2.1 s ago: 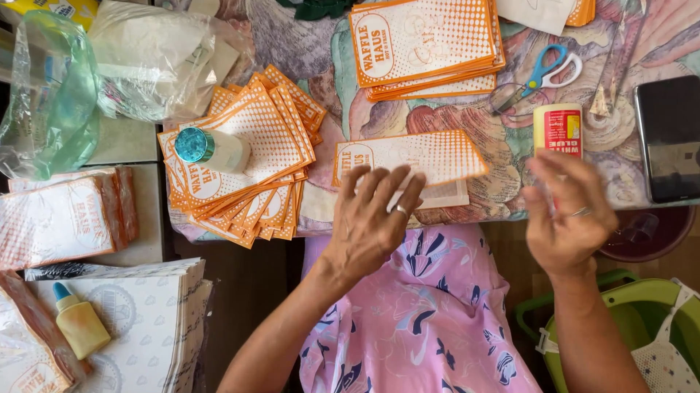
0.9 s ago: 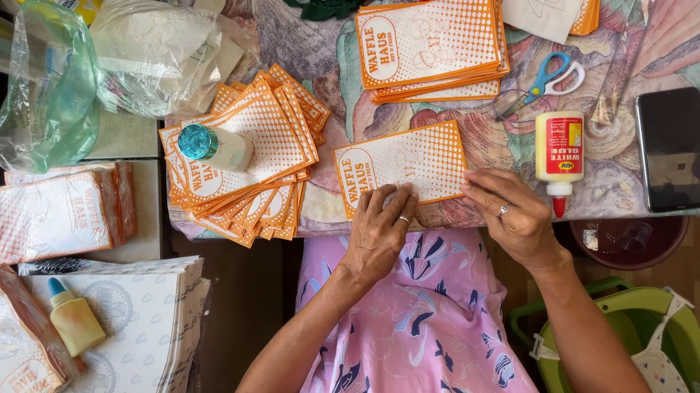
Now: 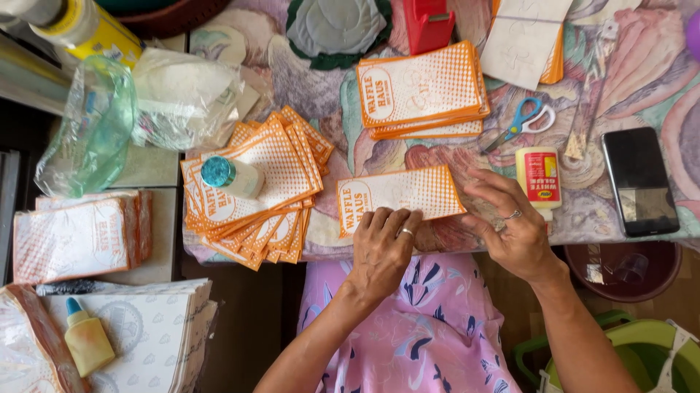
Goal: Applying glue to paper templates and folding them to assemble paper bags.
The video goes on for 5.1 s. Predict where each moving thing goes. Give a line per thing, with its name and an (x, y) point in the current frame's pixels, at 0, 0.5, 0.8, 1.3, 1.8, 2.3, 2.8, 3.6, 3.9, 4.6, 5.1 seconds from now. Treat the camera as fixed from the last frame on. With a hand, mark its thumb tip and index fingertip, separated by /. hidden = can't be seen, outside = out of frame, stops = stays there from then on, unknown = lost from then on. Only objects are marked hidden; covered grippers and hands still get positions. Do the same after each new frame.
orange and white Waffle Haus paper bag: (401, 198) (409, 233) (412, 238) (414, 241) (454, 246) (452, 246) (424, 201) (414, 210) (416, 209) (407, 209) (402, 208)
left hand: (410, 225)/(420, 215) (428, 235)/(431, 232) (419, 242)/(435, 236) (424, 247)/(443, 236) (395, 240)/(392, 229) (393, 238)/(387, 230) (365, 227)/(362, 227) (426, 255)/(420, 240) (443, 257)/(459, 234) (420, 264)/(457, 242) (427, 249)/(436, 240)
right hand: (462, 215)/(466, 188) (466, 235)/(472, 221) (468, 243)/(475, 225) (472, 245)/(481, 230) (523, 233)/(537, 221) (528, 233)/(541, 220) (487, 241)/(488, 237) (474, 243)/(469, 230) (481, 229)/(476, 224) (480, 211)/(466, 191) (435, 221)/(439, 182)

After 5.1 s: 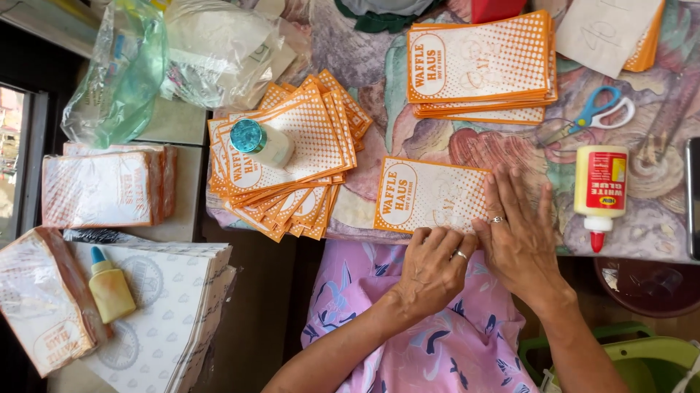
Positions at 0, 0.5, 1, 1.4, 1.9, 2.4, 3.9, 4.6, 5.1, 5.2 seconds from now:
orange and white Waffle Haus paper bag: (440, 200) (440, 200) (440, 203) (435, 206) (424, 182) (276, 140) (284, 143) stops
orange and white Waffle Haus paper bag: (478, 60) (478, 60) (478, 60) (478, 60) (478, 60) (478, 60) (446, 186) (448, 185) (439, 194) (438, 196)
small bottle with shiny blue cap: (261, 142) (261, 142) (261, 142) (261, 142) (237, 141) (248, 147) (254, 146) stops
left hand: (461, 247)/(473, 239) (461, 205)/(444, 165) (457, 243)/(392, 158) (435, 279)/(403, 203) (263, 145)/(184, 122) (272, 148)/(189, 126) (440, 181)/(436, 174) (479, 215)/(487, 203) (474, 211)/(518, 180) (476, 212)/(507, 182)
right hand: (476, 219)/(487, 177) (475, 220)/(486, 177) (469, 236)/(493, 178) (457, 252)/(485, 188) (469, 203)/(443, 191) (348, 144)/(326, 128) (540, 234)/(508, 210) (539, 224)/(522, 182) (510, 236)/(510, 224) (509, 235)/(509, 225)

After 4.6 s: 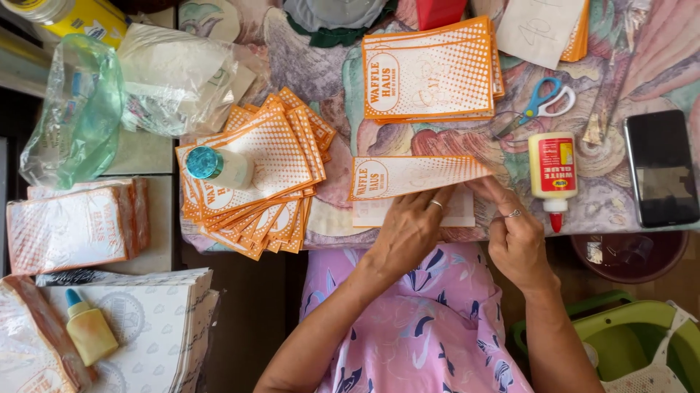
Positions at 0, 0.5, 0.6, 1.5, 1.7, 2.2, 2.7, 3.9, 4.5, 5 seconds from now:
orange and white Waffle Haus paper bag: (418, 183) (411, 193) (411, 195) (411, 197) (411, 190) (408, 163) (405, 166) (408, 177) (410, 163) (410, 163)
white glue bottle with red label: (552, 174) (552, 174) (552, 174) (552, 174) (551, 168) (567, 168) (528, 178) (538, 221) (442, 229) (515, 202)
left hand: (446, 210)/(451, 198) (440, 207)/(476, 173) (442, 208)/(467, 176) (456, 239)/(465, 174) (464, 217)/(461, 178) (457, 206)/(459, 163) (451, 240)/(446, 181) (449, 228)/(447, 174) (437, 174)/(438, 185) (442, 183)/(440, 185)
right hand: (501, 212)/(479, 175) (476, 227)/(475, 215) (475, 226)/(474, 217) (470, 245)/(474, 218) (548, 184)/(564, 178) (553, 182)/(579, 152) (512, 185)/(537, 169) (528, 230)/(547, 227) (434, 242)/(453, 225) (522, 209)/(541, 177)

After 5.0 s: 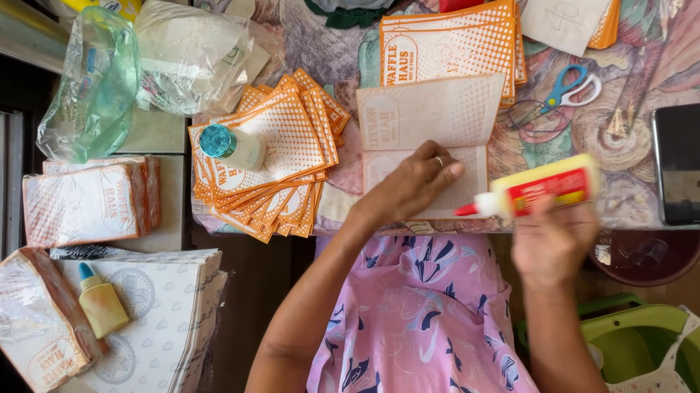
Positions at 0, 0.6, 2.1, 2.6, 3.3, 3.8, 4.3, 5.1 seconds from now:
orange and white Waffle Haus paper bag: (427, 148) (436, 184) stops
white glue bottle with red label: (536, 190) (586, 173) stops
left hand: (460, 168)/(457, 172) (393, 190)/(396, 187) (378, 224)/(385, 213) (380, 225)/(385, 213) (378, 225)/(388, 214) stops
right hand: (541, 198)/(564, 166) (565, 182)/(565, 186) (496, 218)/(485, 211) (493, 220)/(484, 212) (486, 226)/(485, 214) (493, 219)/(490, 206) (482, 216)/(483, 205) (489, 207)/(484, 202)

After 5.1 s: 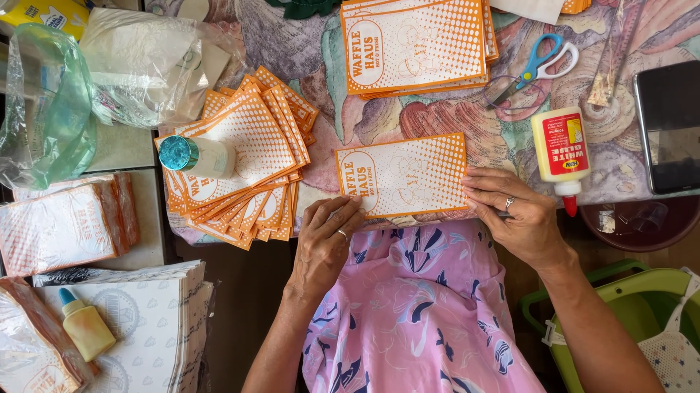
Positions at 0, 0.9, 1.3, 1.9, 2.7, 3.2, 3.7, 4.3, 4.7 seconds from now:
left hand: (354, 219)/(364, 215) (348, 220)/(361, 210) (323, 221)/(344, 207) (364, 207)/(354, 195) (367, 211)/(359, 198) (432, 181)/(380, 136) (425, 214)/(352, 140) (332, 231)/(323, 182) (222, 169)/(135, 177)
right hand: (464, 194)/(459, 190) (458, 216)/(453, 213) (460, 222)/(451, 212) (453, 215)/(454, 207) (452, 211)/(458, 132) (455, 211)/(455, 136) (442, 204)/(448, 134) (419, 223)/(429, 147) (392, 234)/(389, 180)

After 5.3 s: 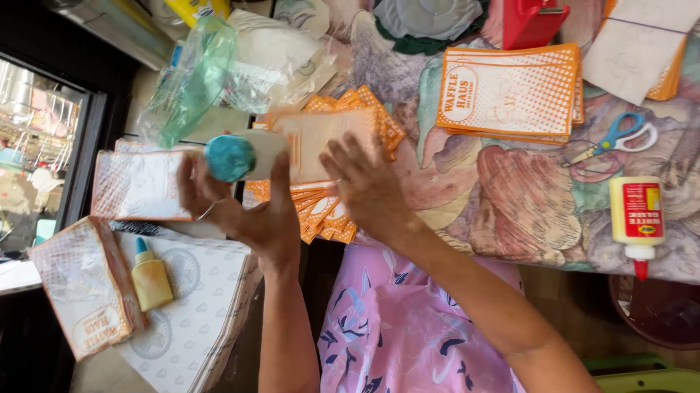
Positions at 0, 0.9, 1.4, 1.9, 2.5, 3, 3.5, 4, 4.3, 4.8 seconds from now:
orange and white Waffle Haus paper bag: (506, 95) (481, 200) (479, 200) (475, 204) (479, 209) (477, 184) stops
small bottle with shiny blue cap: (247, 156) (300, 151) stops
left hand: (282, 153)/(207, 152) (459, 224)/(466, 217) (461, 211)/(459, 214) (532, 287)/(526, 275) (503, 241)/(503, 217) (499, 232)/(536, 197) (497, 224)/(533, 195) (500, 222)/(532, 195) (506, 220)/(532, 196) (517, 219)/(532, 198)
right hand: (326, 187)/(322, 155) (508, 228)/(490, 215) (584, 253)/(558, 231) (571, 241)/(560, 187) (577, 253)/(564, 202) (570, 240)/(559, 226) (553, 243)/(551, 235) (554, 243)/(555, 230) (566, 243)/(561, 229) (551, 247)/(551, 244)

